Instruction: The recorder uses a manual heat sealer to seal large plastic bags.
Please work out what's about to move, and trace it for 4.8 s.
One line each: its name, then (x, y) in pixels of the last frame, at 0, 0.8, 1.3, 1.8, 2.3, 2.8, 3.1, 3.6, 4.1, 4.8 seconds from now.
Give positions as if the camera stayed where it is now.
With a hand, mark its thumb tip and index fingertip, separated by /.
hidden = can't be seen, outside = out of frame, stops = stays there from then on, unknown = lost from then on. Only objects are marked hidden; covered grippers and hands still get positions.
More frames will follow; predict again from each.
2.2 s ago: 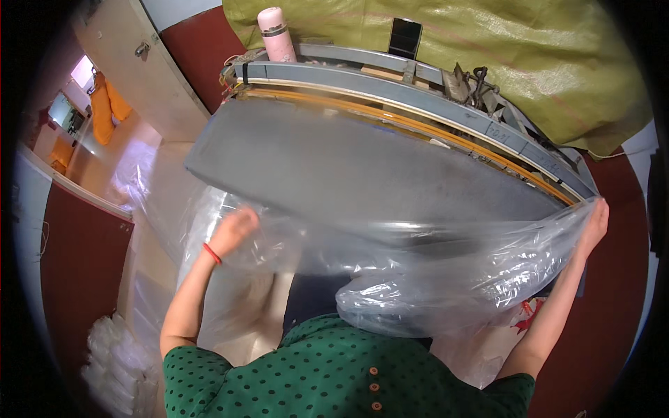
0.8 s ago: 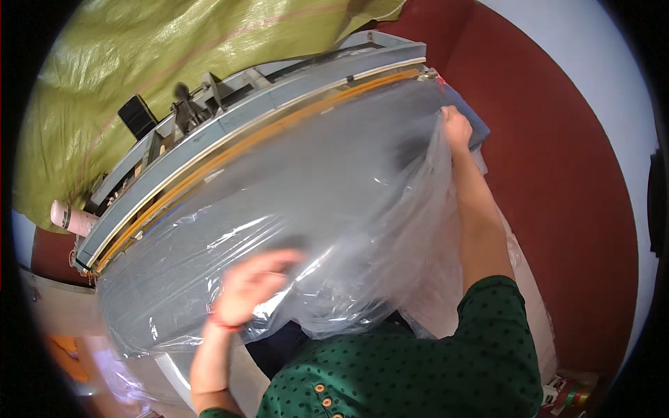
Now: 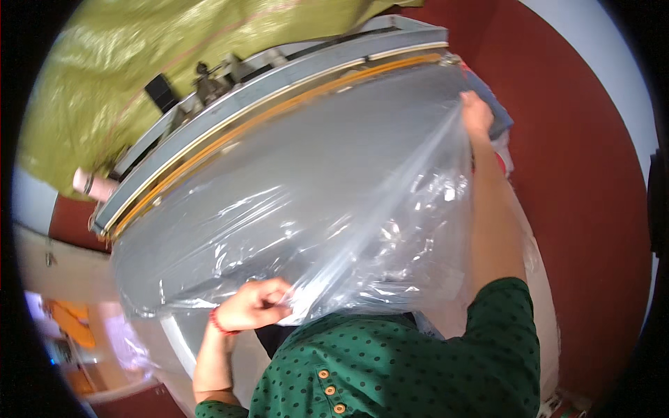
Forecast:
large clear plastic bag: (345, 235) (337, 237) (295, 249) (306, 242) (280, 232) (292, 224) (292, 221) (282, 210) (264, 221) (248, 245)
left hand: (286, 315)/(294, 303) (324, 310)/(323, 299) (194, 329)/(191, 317) (169, 295)/(161, 276) (165, 217)/(150, 201) (183, 206)/(178, 209) (169, 197)/(166, 196) (138, 207)/(142, 211) (134, 212)/(139, 216) (160, 290)/(146, 282)
right hand: (464, 94)/(467, 98) (470, 90)/(476, 96) (468, 91)/(474, 97) (468, 92)/(474, 97) (471, 92)/(477, 97) (497, 94)/(493, 97) (502, 84)/(496, 83) (409, 61)/(413, 66) (419, 57)/(422, 58) (366, 99)/(375, 101)

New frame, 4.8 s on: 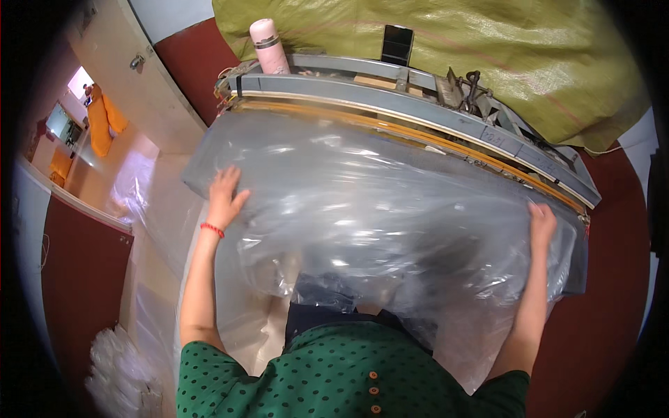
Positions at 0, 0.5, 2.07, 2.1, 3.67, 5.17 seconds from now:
large clear plastic bag: (387, 235) (424, 261) (422, 235) (419, 235) (447, 268) (530, 351)
left hand: (246, 191)/(239, 173) (312, 289)/(315, 261) (295, 121)/(291, 122) (291, 116)/(287, 118) (301, 270)/(301, 261) (240, 256)/(243, 254)
right hand: (534, 205)/(535, 210) (563, 243)/(565, 250) (577, 247)/(574, 250) (578, 241)/(575, 244) (527, 312)/(538, 313) (507, 324)/(511, 321)

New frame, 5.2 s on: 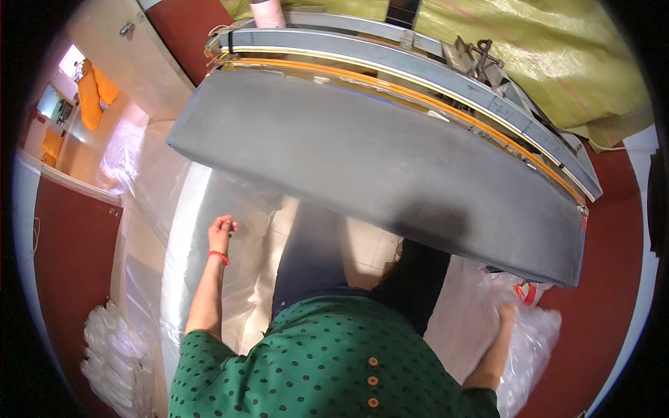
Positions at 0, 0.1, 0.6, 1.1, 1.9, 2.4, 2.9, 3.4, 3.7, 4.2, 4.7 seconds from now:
large clear plastic bag: (517, 340) (500, 314) (502, 377) (494, 355) hidden hidden hidden hidden hidden hidden hidden
large clear plastic sheet: (230, 246) (230, 246) (230, 246) (229, 224) (204, 251) (251, 244) (274, 242) (275, 237) (287, 229) (296, 236) (373, 263)
left hand: (228, 221)/(232, 219) (227, 228)/(230, 228) (240, 238)/(244, 237) (228, 194)/(228, 190) (263, 262)/(261, 261) (311, 268)/(313, 268) (342, 244)/(342, 240) (344, 242)/(347, 235) (316, 194)/(319, 191) (279, 162)/(270, 159) (299, 232)/(292, 220)
right hand: (497, 309)/(501, 306) (468, 296)/(471, 293) (488, 403)/(493, 401) (500, 333)/(504, 327) (328, 257)/(317, 238) (366, 250)/(371, 246) (379, 247)/(385, 244) (377, 240)/(386, 233) (372, 241)/(378, 224) (384, 254)/(391, 225) (547, 282)/(550, 284)

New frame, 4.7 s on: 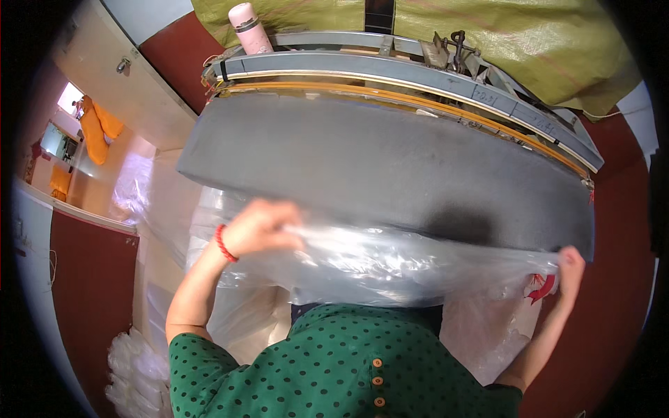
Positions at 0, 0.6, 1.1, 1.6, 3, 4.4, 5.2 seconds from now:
large clear plastic sheet: (376, 261) (343, 192) (403, 179) (430, 180) (249, 240) (481, 228) (477, 226)
left hand: (302, 240)/(294, 229) (205, 103)/(200, 99) (236, 120)/(224, 108) (200, 112)/(191, 103) (169, 342)/(169, 339) (358, 97)/(351, 103) (395, 148)/(391, 153)
right hand: (559, 259)/(562, 260) (563, 226)/(564, 231) (594, 166)/(595, 151) (561, 217)/(576, 214) (526, 145)/(532, 131) (593, 266)/(594, 261) (562, 261)/(563, 265)

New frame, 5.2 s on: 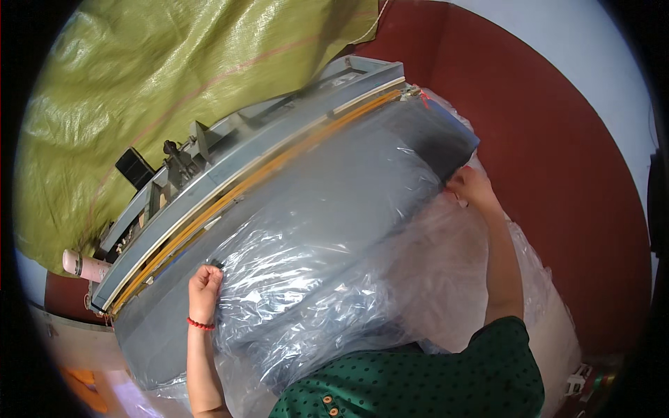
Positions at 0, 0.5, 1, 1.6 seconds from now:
large clear plastic sheet: (329, 261) (317, 264) (257, 322) (234, 334)
left hand: (219, 271)/(220, 277) (217, 276)/(218, 276) outside/(243, 415) (161, 364)/(145, 349)
right hand: (450, 183)/(455, 184) (386, 129)/(392, 128) (397, 119)/(402, 118) (425, 116)/(430, 116)

